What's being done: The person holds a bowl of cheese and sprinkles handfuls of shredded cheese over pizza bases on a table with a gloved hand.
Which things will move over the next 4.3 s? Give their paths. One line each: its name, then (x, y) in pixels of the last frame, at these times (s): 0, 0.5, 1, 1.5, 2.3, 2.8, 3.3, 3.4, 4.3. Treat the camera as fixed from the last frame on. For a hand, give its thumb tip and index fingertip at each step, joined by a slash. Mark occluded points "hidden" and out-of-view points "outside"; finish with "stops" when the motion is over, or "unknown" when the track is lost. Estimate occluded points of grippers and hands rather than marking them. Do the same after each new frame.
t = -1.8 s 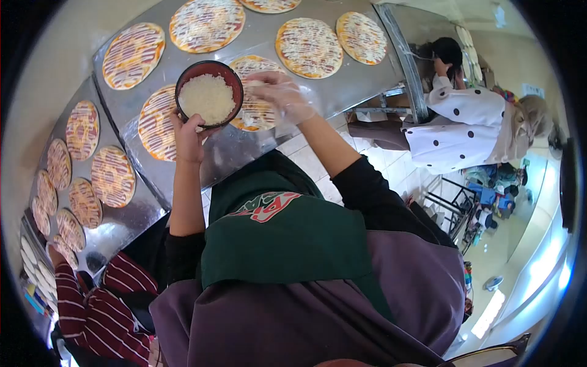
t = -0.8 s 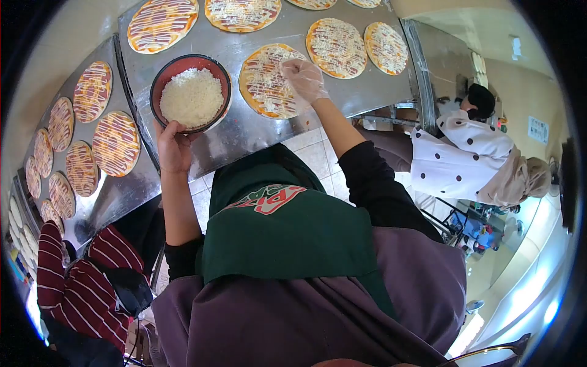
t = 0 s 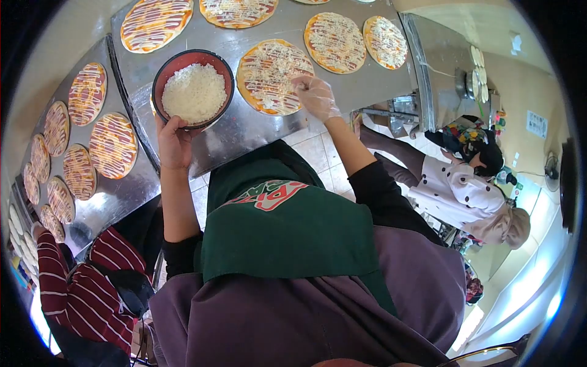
red and black bowl of shredded cheese: (194, 90) (198, 91) (207, 96) (233, 87) (277, 74) (236, 65) (213, 73) (210, 74) (198, 84)
left hand: (183, 119)/(173, 95) (187, 121)/(176, 96) (194, 126)/(184, 102) (222, 110)/(205, 91) (264, 92)/(249, 72) (225, 86)/(209, 70) (201, 100)/(188, 77) (198, 102)/(185, 78) (185, 115)/(176, 89)
right hand: (297, 86)/(294, 82) (280, 92)/(278, 86) (287, 106)/(285, 99) (300, 91)/(291, 82) (276, 89)/(278, 76) (307, 85)/(307, 78) (314, 81)/(312, 76) (313, 88)/(312, 83) (302, 94)/(301, 90)

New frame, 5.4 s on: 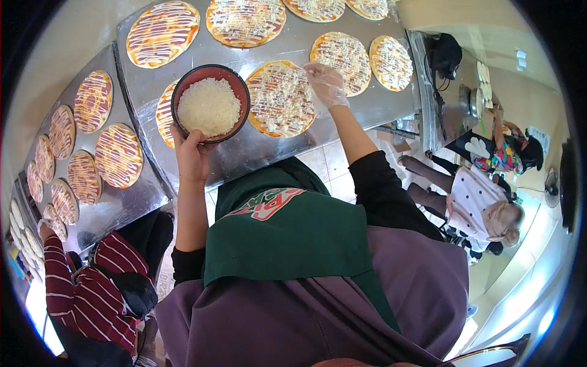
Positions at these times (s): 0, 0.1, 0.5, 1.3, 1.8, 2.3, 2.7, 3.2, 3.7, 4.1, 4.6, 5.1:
red and black bowl of shredded cheese: (210, 104) (211, 102) (208, 107) (184, 136) (161, 144) (141, 176) (141, 190) (144, 198) (146, 201) (148, 198) (149, 196) (148, 154)
left hand: (201, 132)/(186, 111) (203, 130)/(185, 111) (201, 133)/(184, 118) (180, 161)/(167, 146) (161, 169)/(147, 158) (147, 202)/(133, 190) (148, 215)/(135, 206) (152, 221)/(139, 212) (153, 223)/(141, 214) (156, 222)/(144, 212) (156, 218)/(145, 210) (150, 177)/(140, 166)
right hand: (310, 73)/(307, 70) (310, 72)/(307, 69) (280, 91)/(273, 85) (188, 152)/(180, 140) (182, 126)/(178, 115) (198, 90)/(194, 84) (172, 97)/(167, 94) (169, 130)/(159, 132) (201, 150)/(192, 148) (195, 141)/(186, 143) (199, 146)/(189, 145) (160, 163)/(147, 156)

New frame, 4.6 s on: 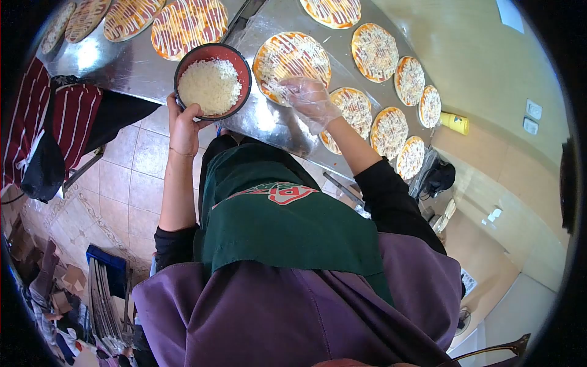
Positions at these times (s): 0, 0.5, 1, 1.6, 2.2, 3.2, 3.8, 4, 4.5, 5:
red and black bowl of shredded cheese: (213, 82) (267, 53) (312, 37) (298, 40) (224, 43) (215, 57) (214, 62) (213, 64) (224, 62) (242, 66)
left hand: (198, 107)/(185, 89) (252, 69)/(237, 52) (293, 46)/(282, 26) (284, 52)/(267, 31) (206, 67)/(195, 48) (197, 84)/(189, 62) (197, 89)/(188, 68) (196, 92)/(187, 70) (207, 87)/(198, 69) (222, 89)/(214, 66)
right hand: (290, 94)/(282, 85) (270, 70)/(267, 53) (303, 60)/(299, 41) (302, 51)/(299, 42) (293, 77)/(292, 71) (313, 67)/(310, 63) (298, 40)/(294, 34) (297, 48)/(292, 42) (321, 97)/(319, 90) (324, 75)/(322, 69)

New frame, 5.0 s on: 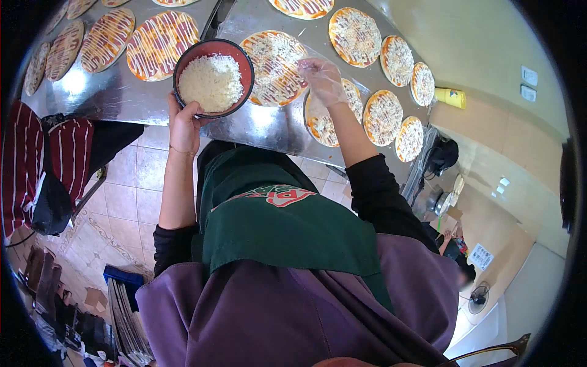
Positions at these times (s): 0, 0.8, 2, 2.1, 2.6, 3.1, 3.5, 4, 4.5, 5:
red and black bowl of shredded cheese: (214, 78) (223, 81) (273, 77) (267, 74) (222, 63) (200, 68) (198, 68) (199, 69) (203, 69) (223, 70)
left hand: (198, 105)/(187, 83) (209, 106)/(197, 86) (262, 95)/(245, 71) (256, 93)/(239, 71) (207, 89)/(193, 71) (188, 97)/(175, 77) (185, 97)/(173, 78) (184, 98)/(173, 75) (188, 99)/(177, 77) (208, 96)/(195, 77)
right hand: (302, 70)/(300, 64) (311, 55)/(310, 54) (269, 91)/(267, 81) (280, 84)/(278, 75) (307, 81)/(308, 74) (291, 94)/(289, 91) (285, 88)/(286, 86) (293, 79)/(292, 76) (302, 68)/(302, 64) (317, 57)/(314, 52)

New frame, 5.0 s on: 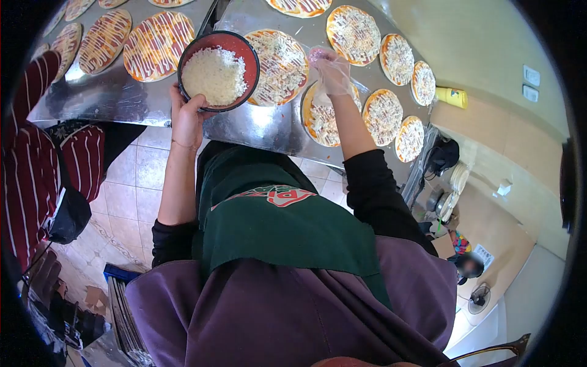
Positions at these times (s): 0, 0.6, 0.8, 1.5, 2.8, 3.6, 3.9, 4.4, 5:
red and black bowl of shredded cheese: (218, 72) (238, 71) (253, 70) (289, 48) (235, 22) (217, 45) (217, 46) (215, 47) (230, 15)
left hand: (203, 97)/(190, 78) (223, 93)/(208, 73) (237, 90)/(221, 69) (273, 66)/(259, 43) (223, 41)/(204, 27) (205, 69)/(186, 55) (205, 72)/(187, 56) (205, 72)/(184, 60) (220, 35)/(202, 25)
right hand: (314, 56)/(311, 52) (309, 55)/(307, 48) (284, 64)/(280, 55) (272, 68)/(269, 48) outside outside outside outside outside

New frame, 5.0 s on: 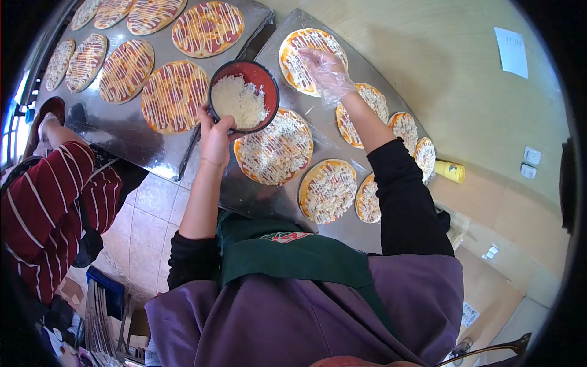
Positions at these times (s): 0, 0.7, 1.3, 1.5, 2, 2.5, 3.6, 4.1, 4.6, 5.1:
red and black bowl of shredded cheese: (243, 96) (291, 83) (287, 77) (271, 75) (240, 103) (226, 127) (231, 128) (241, 125) (271, 95) (298, 86)
left hand: (231, 119)/(216, 101) (277, 97)/(265, 76) (279, 91)/(262, 74) (261, 92)/(246, 78) (223, 129)/(211, 102) (211, 154)/(200, 129) (215, 156)/(204, 131) (226, 152)/(211, 127) (259, 116)/(242, 97) (289, 105)/(272, 83)
right hand: (308, 63)/(301, 55) (288, 100)/(279, 83) (296, 87)/(290, 76) (316, 75)/(314, 60) (311, 56)/(310, 46) (327, 42)/(327, 38) (334, 57)/(333, 51) (333, 54)/(329, 48) (329, 60)/(322, 49) (291, 107)/(287, 91)

